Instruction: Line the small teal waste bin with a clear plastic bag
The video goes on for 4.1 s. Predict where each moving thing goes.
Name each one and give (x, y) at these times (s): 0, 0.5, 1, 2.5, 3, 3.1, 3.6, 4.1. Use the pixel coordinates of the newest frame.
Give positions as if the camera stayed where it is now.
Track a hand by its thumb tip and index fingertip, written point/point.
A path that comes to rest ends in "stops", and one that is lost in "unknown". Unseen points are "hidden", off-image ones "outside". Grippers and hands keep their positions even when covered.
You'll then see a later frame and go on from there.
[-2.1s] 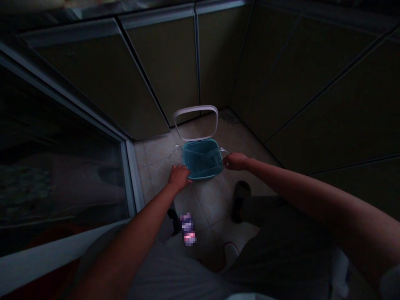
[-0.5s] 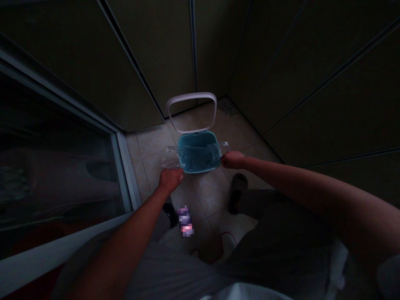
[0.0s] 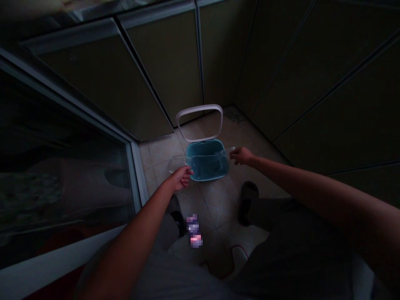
white hinged rim of teal bin: (200, 123) (200, 123) (200, 123) (200, 123) (198, 122) (200, 124) (209, 160) (208, 160)
left hand: (189, 166)/(192, 173) (185, 160)/(184, 158) (185, 146)/(186, 149) (188, 145)/(188, 145) (178, 131)/(182, 134) (177, 131)/(182, 135) (192, 175)/(186, 159) (197, 180)/(187, 161)
right hand: (231, 157)/(230, 158) (227, 152)/(227, 149) (226, 142)/(226, 144) (225, 140)/(226, 144) (228, 139)/(230, 136) (230, 138)/(231, 134) (234, 157)/(230, 152) (233, 168)/(229, 158)

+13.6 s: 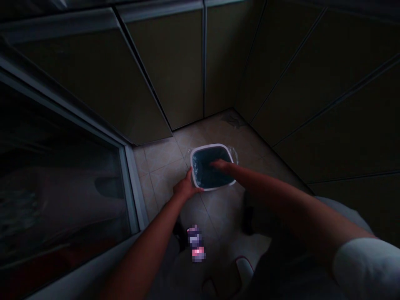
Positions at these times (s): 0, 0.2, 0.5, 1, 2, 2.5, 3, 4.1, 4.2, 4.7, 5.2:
white hinged rim of teal bin: (213, 167) (213, 167) (214, 168) (214, 168) (214, 168) (214, 168) (214, 168) (206, 127) stops
left hand: (203, 191)/(191, 168) (204, 190)/(195, 169) (215, 200)/(212, 204) (215, 183)/(188, 134) (190, 162)/(188, 150) (216, 228)/(216, 211) (209, 216)/(211, 193) (206, 209)/(207, 191) (206, 209)/(207, 191) (187, 171)/(187, 173) (186, 165)/(189, 170)

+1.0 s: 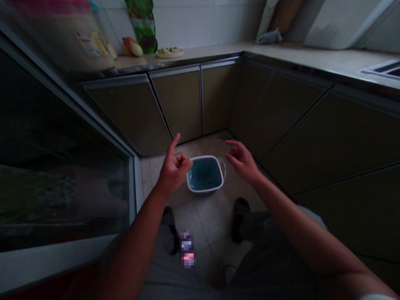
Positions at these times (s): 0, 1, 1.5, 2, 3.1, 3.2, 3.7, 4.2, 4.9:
white hinged rim of teal bin: (205, 173) (205, 173) (205, 173) (205, 173) (199, 141) stops
left hand: (192, 164)/(180, 140) (183, 161)/(183, 154) (202, 218)/(204, 207) (197, 209)/(201, 192) (196, 205)/(198, 191) (196, 205)/(198, 191) (183, 175)/(183, 176) (183, 171)/(186, 176) (179, 176)/(179, 179)
right hand: (227, 158)/(226, 145) (219, 164)/(215, 155) (216, 195)/(212, 188) unknown

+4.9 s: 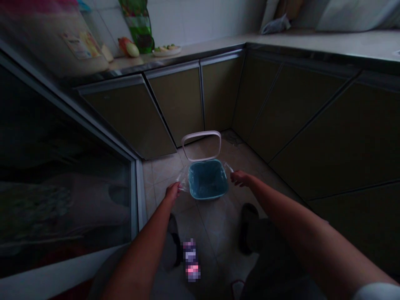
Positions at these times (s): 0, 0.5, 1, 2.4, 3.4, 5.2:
clear plastic bag: (206, 179) (205, 187) (213, 213) (214, 256) (210, 220) (207, 225)
white hinged rim of teal bin: (202, 146) (202, 146) (202, 146) (202, 146) (202, 146) (205, 181)
left hand: (180, 182)/(180, 186) (168, 179)/(171, 182) (145, 209)/(153, 206) (180, 209)/(178, 212) (179, 196)/(177, 193) (182, 182)/(183, 181)
right hand: (231, 177)/(231, 180) (234, 167)/(234, 171) (269, 188)/(274, 189) (244, 202)/(247, 204) (242, 186)/(247, 191) (232, 191)/(228, 179)

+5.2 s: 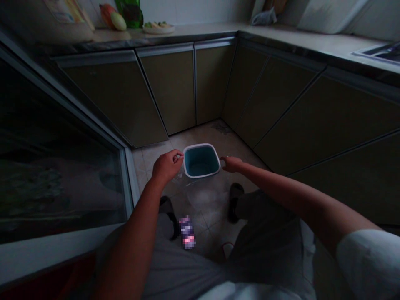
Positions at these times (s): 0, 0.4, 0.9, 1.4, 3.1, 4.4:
clear plastic bag: (205, 195) (210, 191) (212, 192) (211, 186) (201, 189) (206, 190)
white hinged rim of teal bin: (201, 160) (203, 160) (203, 160) (203, 160) (203, 160) (196, 128)
left hand: (183, 158)/(183, 158) (198, 170)/(187, 178) (204, 165)/(192, 173) (164, 107)/(170, 131) (178, 172)/(179, 175) (179, 170)/(178, 173)
right hand: (224, 169)/(220, 160) (227, 170)/(229, 172) (223, 166)/(229, 172) (269, 105)/(250, 132) (215, 171)/(212, 169) (212, 130)/(212, 120)

